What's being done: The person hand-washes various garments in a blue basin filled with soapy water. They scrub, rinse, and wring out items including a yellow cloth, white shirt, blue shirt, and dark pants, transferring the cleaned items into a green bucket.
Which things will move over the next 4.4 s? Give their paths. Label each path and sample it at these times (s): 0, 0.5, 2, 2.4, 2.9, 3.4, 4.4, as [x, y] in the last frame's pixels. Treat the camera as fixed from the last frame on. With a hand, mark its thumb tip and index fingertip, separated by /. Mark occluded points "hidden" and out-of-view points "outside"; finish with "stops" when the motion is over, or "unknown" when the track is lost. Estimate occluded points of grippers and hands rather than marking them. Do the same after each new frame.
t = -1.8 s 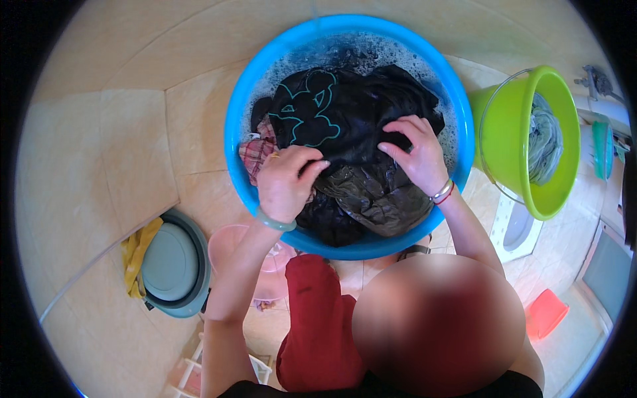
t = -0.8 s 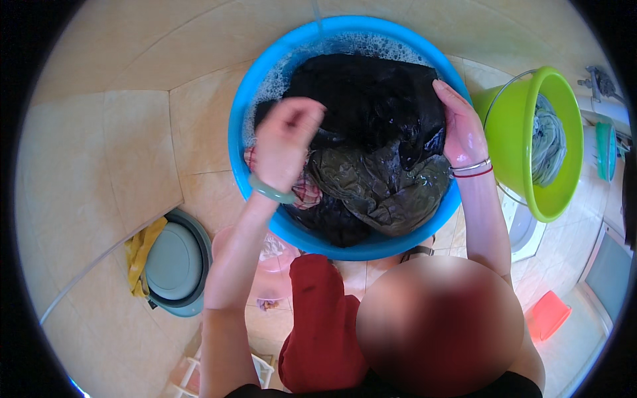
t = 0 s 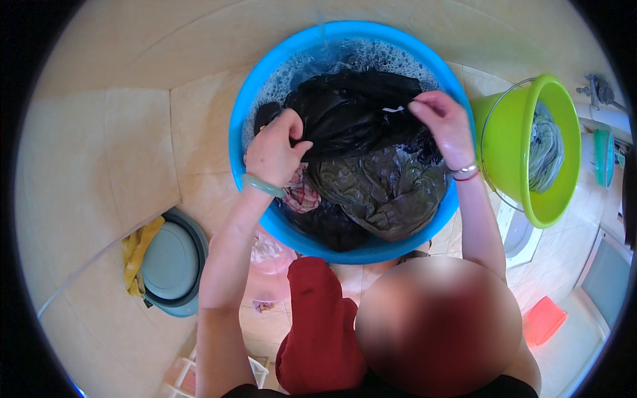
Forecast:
black garment with teal print: [353, 111] [417, 94] [358, 90] [361, 108] [357, 109] [356, 84] [395, 130]
left hand: [309, 142]/[298, 126] [271, 130]/[281, 107] [338, 129]/[335, 109] [338, 121]/[337, 105] [331, 107]/[329, 95] [396, 110]/[393, 83] [375, 131]/[389, 118]
right hand: [412, 105]/[414, 102] [575, 57]/[549, 31] [366, 136]/[372, 126] [372, 132]/[376, 117] [370, 108]/[378, 104] [398, 103]/[396, 64] [424, 83]/[402, 70]

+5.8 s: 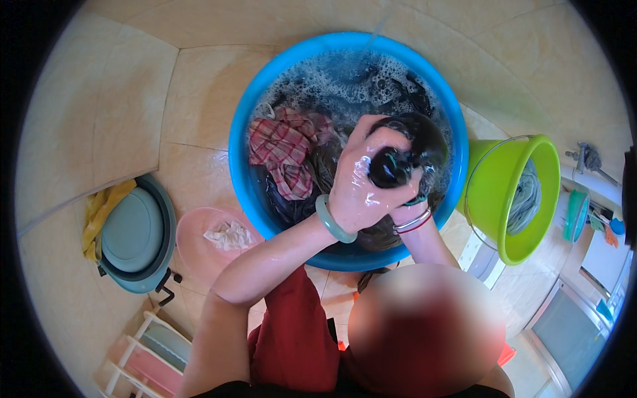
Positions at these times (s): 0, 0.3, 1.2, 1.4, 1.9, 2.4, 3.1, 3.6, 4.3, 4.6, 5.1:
black garment with teal print: [406, 151] [379, 139] [394, 184] [397, 192] [379, 200] [372, 185] [480, 183] [515, 209] stops
left hand: [415, 177]/[403, 151] [377, 133]/[358, 107] [410, 261]/[422, 253] [411, 270]/[415, 263] [394, 256]/[393, 250] [388, 240]/[386, 233] [478, 157]/[453, 121] [540, 203]/[531, 175] unknown
right hand: [411, 141]/[382, 125] [437, 124]/[396, 106] [362, 156]/[352, 169] [354, 162]/[354, 175] [326, 174]/[343, 193] [335, 158]/[345, 177] [529, 190]/[505, 163] [514, 213]/[509, 210] unknown

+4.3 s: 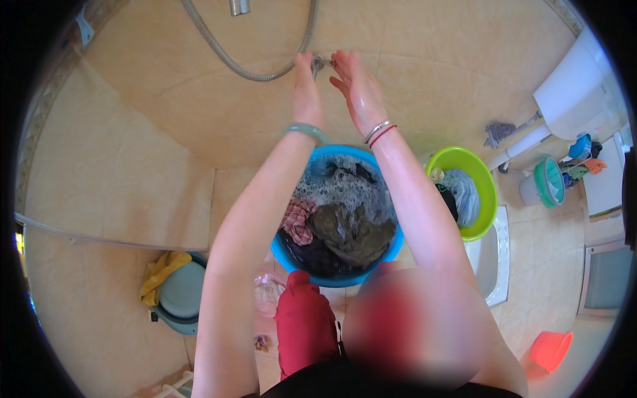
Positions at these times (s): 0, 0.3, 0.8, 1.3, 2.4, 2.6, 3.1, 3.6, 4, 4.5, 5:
olive-green pants: [350, 232] [350, 232] [350, 232] [346, 239] [349, 172] [337, 168] [329, 196] [338, 219] [336, 206] [341, 173] [343, 167]
left hand: [296, 54]/[308, 53] [289, 66]/[304, 60] [315, 211]/[306, 181] [307, 225]/[305, 214] [324, 186]/[325, 169] [306, 181]/[301, 162] [337, 207]/[339, 193] [329, 215]/[325, 204] [325, 211]/[321, 197] [327, 193]/[326, 174] [325, 186]/[322, 159]
right hand: [357, 51]/[342, 53] [344, 63]/[325, 61] [324, 208]/[327, 181] [332, 221]/[338, 205] [400, 163]/[386, 149] [386, 171]/[394, 173] [340, 216]/[342, 193] [345, 214]/[349, 208] [353, 201]/[352, 201] [368, 182]/[366, 173] [372, 173]/[378, 158]

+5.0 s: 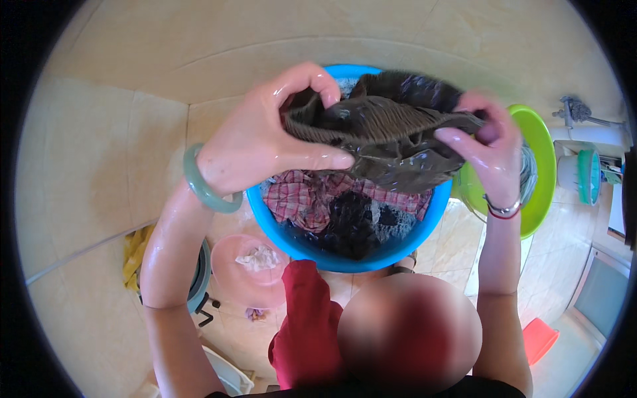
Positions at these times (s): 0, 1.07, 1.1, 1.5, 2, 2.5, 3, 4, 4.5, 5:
olive-green pants: [386, 129] [309, 101] [308, 91] [276, 78] [341, 144] [310, 144] [308, 130] [339, 145] [342, 141] [326, 128]
left hand: [339, 161]/[335, 100] [311, 110]/[273, 26] [324, 106]/[274, 1] [232, 113]/[129, 30] [306, 144]/[290, 109] [349, 168]/[359, 139] [344, 158]/[339, 142] [313, 147]/[329, 139] [334, 150]/[321, 133] [349, 147]/[320, 136]
right hand: [433, 136]/[446, 109] [402, 156]/[400, 93] [408, 148]/[401, 98] [421, 141]/[381, 128] [379, 152]/[391, 122] [369, 158]/[370, 138] [371, 150]/[373, 141] [309, 186]/[322, 186] [377, 138]/[386, 125] [374, 153]/[372, 142]

